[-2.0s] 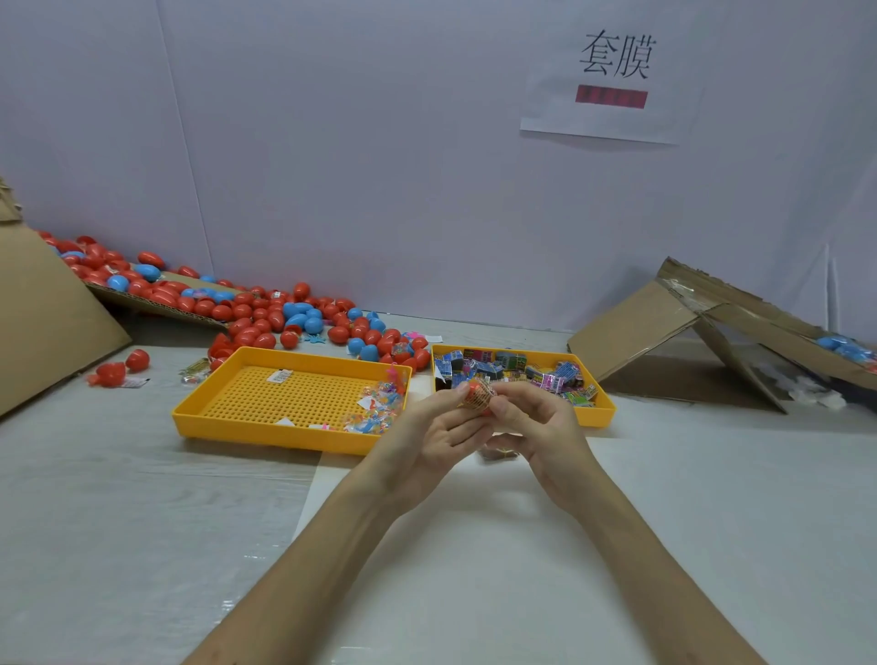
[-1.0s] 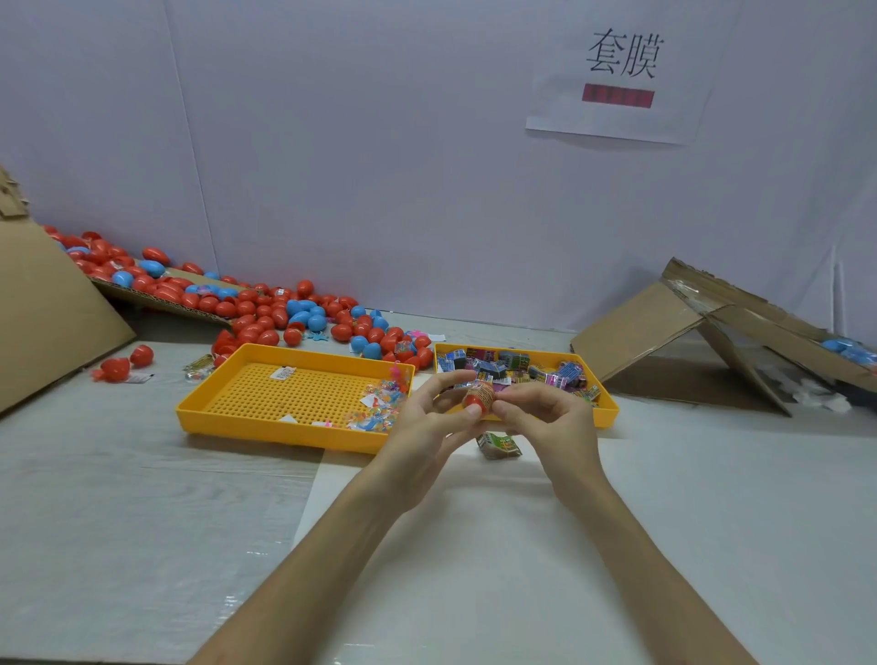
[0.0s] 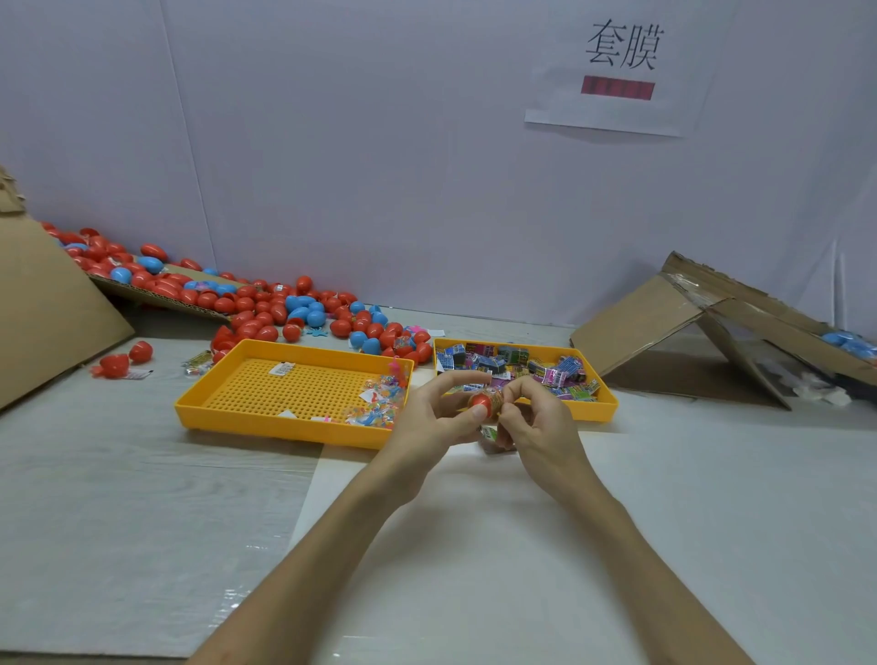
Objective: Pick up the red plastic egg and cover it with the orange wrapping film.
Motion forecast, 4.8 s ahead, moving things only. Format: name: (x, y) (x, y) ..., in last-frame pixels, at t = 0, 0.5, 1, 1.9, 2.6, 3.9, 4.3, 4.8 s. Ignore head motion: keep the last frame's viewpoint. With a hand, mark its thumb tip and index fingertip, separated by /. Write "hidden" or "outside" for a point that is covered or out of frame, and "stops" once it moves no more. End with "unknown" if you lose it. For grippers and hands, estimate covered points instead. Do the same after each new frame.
red plastic egg: (482, 404) (481, 407) (482, 392) (488, 397) (486, 388) (489, 386) (482, 386) (473, 392)
orange wrapping film: (492, 402) (492, 405) (480, 391) (485, 397) (482, 388) (480, 385) stops
left hand: (490, 402)/(492, 376) (489, 404)/(495, 379) (472, 388)/(484, 374) (478, 399)/(486, 375) (473, 382)/(486, 376) (484, 387)/(492, 377) (481, 386)/(480, 372) (487, 398)/(477, 376)
right hand: (504, 406)/(503, 410) (500, 407)/(500, 412) (481, 401)/(489, 383) (496, 391)/(499, 379) (483, 396)/(493, 361) (486, 399)/(491, 368) (488, 397)/(493, 374) (489, 393)/(487, 376)

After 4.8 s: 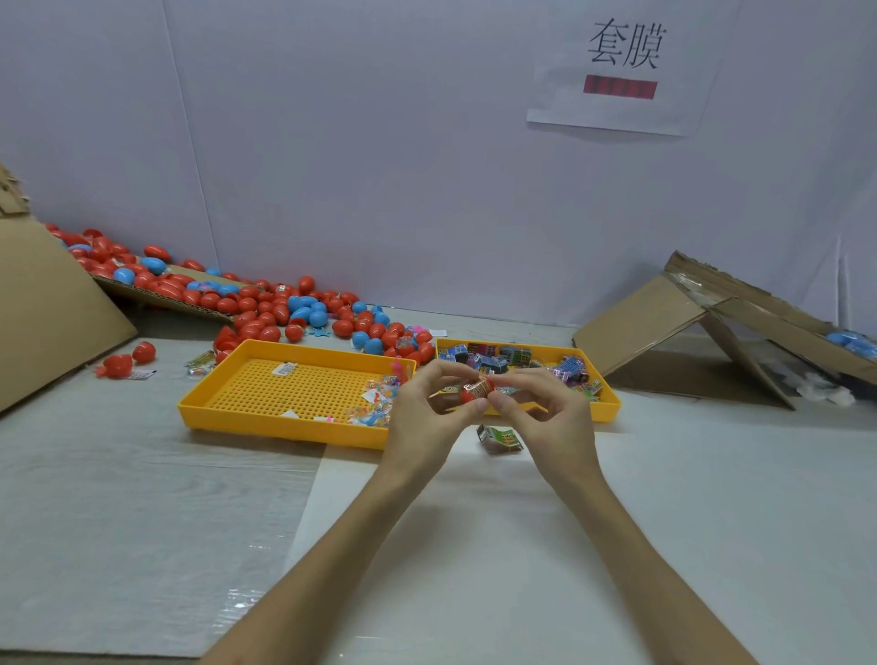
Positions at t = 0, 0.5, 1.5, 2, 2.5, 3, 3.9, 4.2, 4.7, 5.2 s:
red plastic egg: (476, 392) (478, 404) (478, 419) (482, 399) (482, 403) (483, 399) (477, 396) (477, 395) (475, 400) (480, 408)
orange wrapping film: (477, 389) (481, 402) (487, 413) (487, 397) (480, 401) (474, 399) (471, 396) (471, 397) (471, 403) (480, 408)
left hand: (490, 398)/(479, 376) (497, 416)/(487, 379) (498, 430)/(490, 397) (483, 397)/(482, 381) (484, 405)/(490, 388) (477, 406)/(481, 381) (474, 410)/(482, 380) (477, 407)/(477, 383) (480, 414)/(479, 389) (489, 419)/(484, 395)
right hand: (492, 393)/(489, 376) (488, 403)/(495, 398) (493, 413)/(488, 426) (496, 397)/(494, 386) (489, 412)/(491, 397) (483, 415)/(483, 377) (488, 405)/(487, 383) (491, 404)/(490, 392) (486, 413)/(491, 411) (496, 416)/(498, 419)

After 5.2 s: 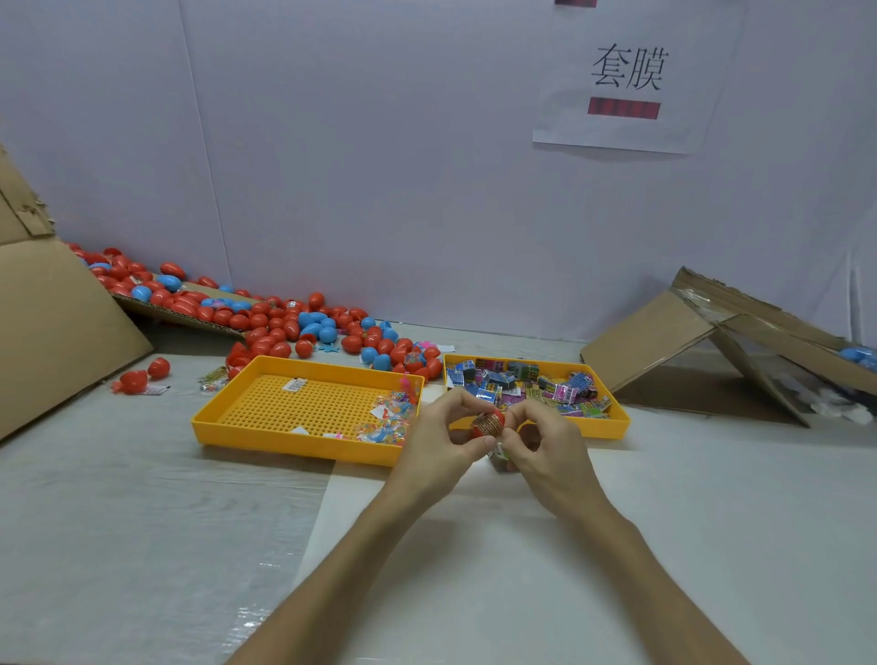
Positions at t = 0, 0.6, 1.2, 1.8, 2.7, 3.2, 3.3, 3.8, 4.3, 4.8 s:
red plastic egg: (488, 425) (490, 425) (488, 421) (484, 417) (487, 405) (501, 416) (502, 416) (509, 430) (502, 445) (506, 456)
orange wrapping film: (488, 425) (494, 425) (488, 420) (483, 414) (487, 404) (502, 408) (506, 408) (509, 421) (506, 447) (508, 454)
left hand: (497, 436)/(492, 412) (501, 440)/(492, 414) (504, 434)/(502, 402) (506, 433)/(497, 395) (507, 411)/(494, 388) (502, 406)/(505, 401) (499, 401)/(508, 405) (501, 426)/(503, 400) (501, 445)/(509, 413) (510, 456)/(510, 426)
right hand: (504, 433)/(506, 436) (509, 429)/(509, 434) (504, 418)/(503, 412) (505, 417)/(496, 403) (508, 410)/(502, 388) (487, 416)/(486, 395) (487, 413)/(486, 403) (488, 424)/(485, 410) (462, 461)/(475, 424) (482, 464)/(503, 480)

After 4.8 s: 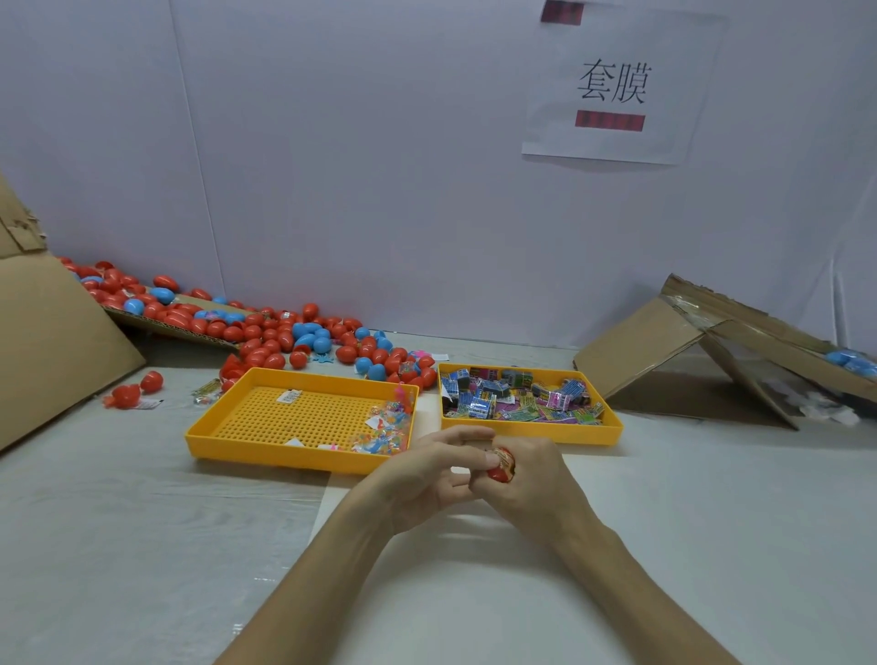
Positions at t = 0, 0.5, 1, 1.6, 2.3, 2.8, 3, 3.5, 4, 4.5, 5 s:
red plastic egg: (500, 465) (496, 455) (478, 426) (478, 428) (493, 418) (492, 420) (493, 423) (489, 422) (493, 437) (483, 433) (483, 433)
orange wrapping film: (503, 462) (497, 453) (472, 428) (477, 424) (491, 416) (486, 420) (488, 422) (485, 422) (487, 439) (485, 433) (483, 426)
left hand: (504, 464)/(504, 434) (491, 451)/(504, 432) (467, 420)/(480, 410) (479, 428)/(479, 403) (492, 421)/(495, 405) (486, 429)/(487, 402) (487, 431)/(486, 402) (485, 433)/(481, 408) (491, 448)/(480, 436) (491, 426)/(477, 431) (480, 418)/(496, 420)
right hand: (477, 473)/(498, 489) (457, 453)/(473, 446) (484, 433)/(481, 417) (485, 442)/(487, 427) (499, 428)/(498, 417) (501, 429)/(500, 415) (500, 431)/(500, 414) (500, 432)/(500, 406) (502, 441)/(496, 425) (470, 452)/(472, 401) (469, 448)/(472, 401)

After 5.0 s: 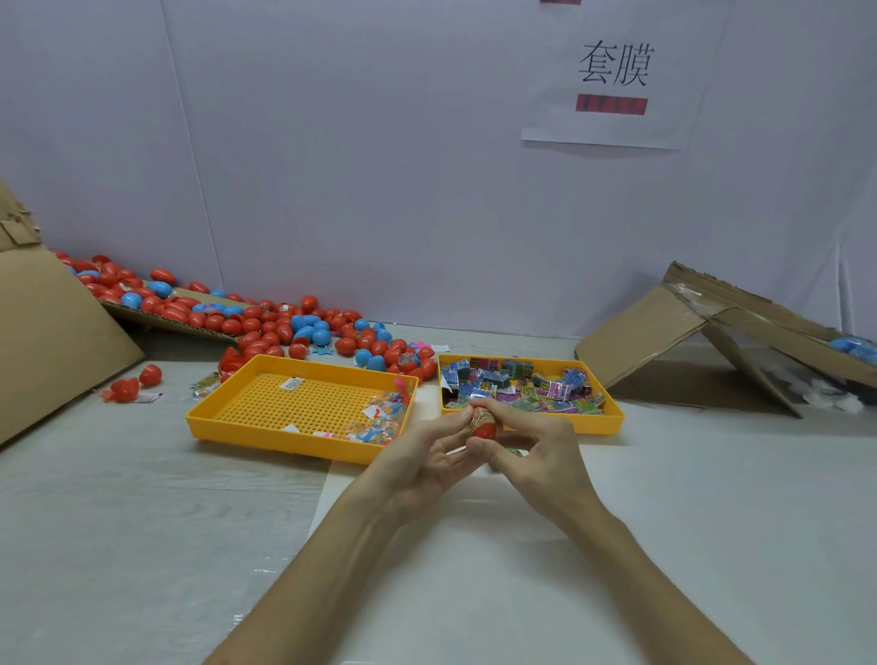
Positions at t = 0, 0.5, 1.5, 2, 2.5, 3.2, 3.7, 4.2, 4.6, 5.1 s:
red plastic egg: (482, 424) (480, 409) (473, 408) (476, 419) (480, 428) (488, 424) (480, 434) (483, 425) (490, 419) (488, 417)
orange wrapping film: (482, 417) (479, 408) (484, 405) (495, 413) (530, 405) (508, 385) stops
left hand: (479, 408)/(495, 411) (476, 400)/(490, 396) (466, 395)/(481, 392) (467, 399)/(482, 403) (482, 423)/(482, 416) (483, 409)/(488, 405) (473, 426)/(481, 417) (470, 404)/(484, 409) (490, 418)/(487, 395) (483, 406)/(487, 397)
right hand: (468, 438)/(471, 392) (494, 407)/(486, 389) (498, 412)/(494, 396) (496, 417)/(502, 408) (529, 396)/(534, 390) (490, 423)/(490, 404) (480, 438)/(480, 413) (487, 430)/(488, 407) (492, 428)/(494, 402) (493, 416)/(495, 396)

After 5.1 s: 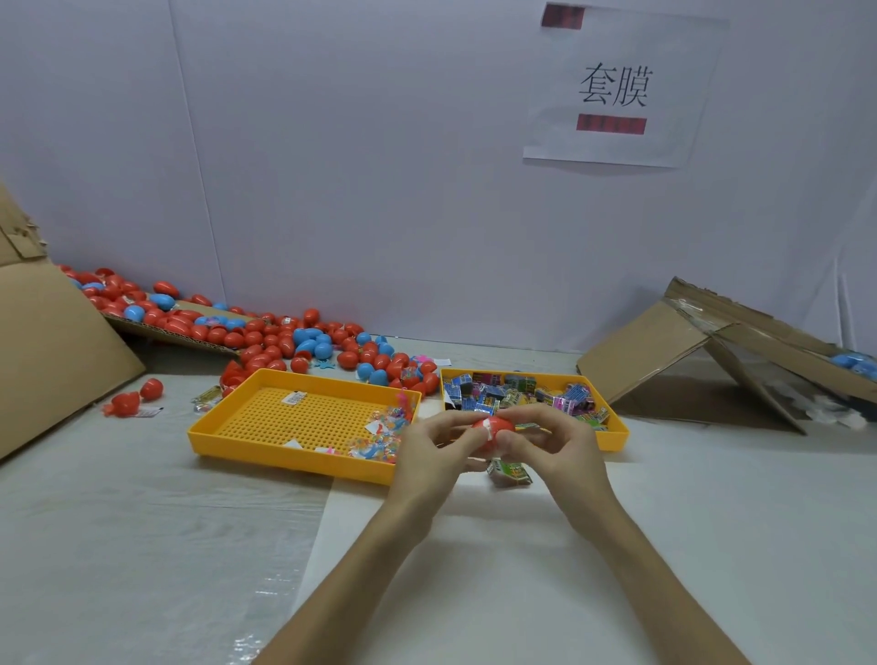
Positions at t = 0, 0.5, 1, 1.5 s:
red plastic egg: (493, 435) (494, 424) (493, 435) (473, 412)
left hand: (488, 423)/(492, 414) (481, 415)/(498, 415) (491, 428)/(491, 418) (480, 414)/(478, 394)
right hand: (498, 433)/(500, 413) (519, 415)/(504, 405) (499, 433)/(498, 411) (479, 447)/(477, 383)

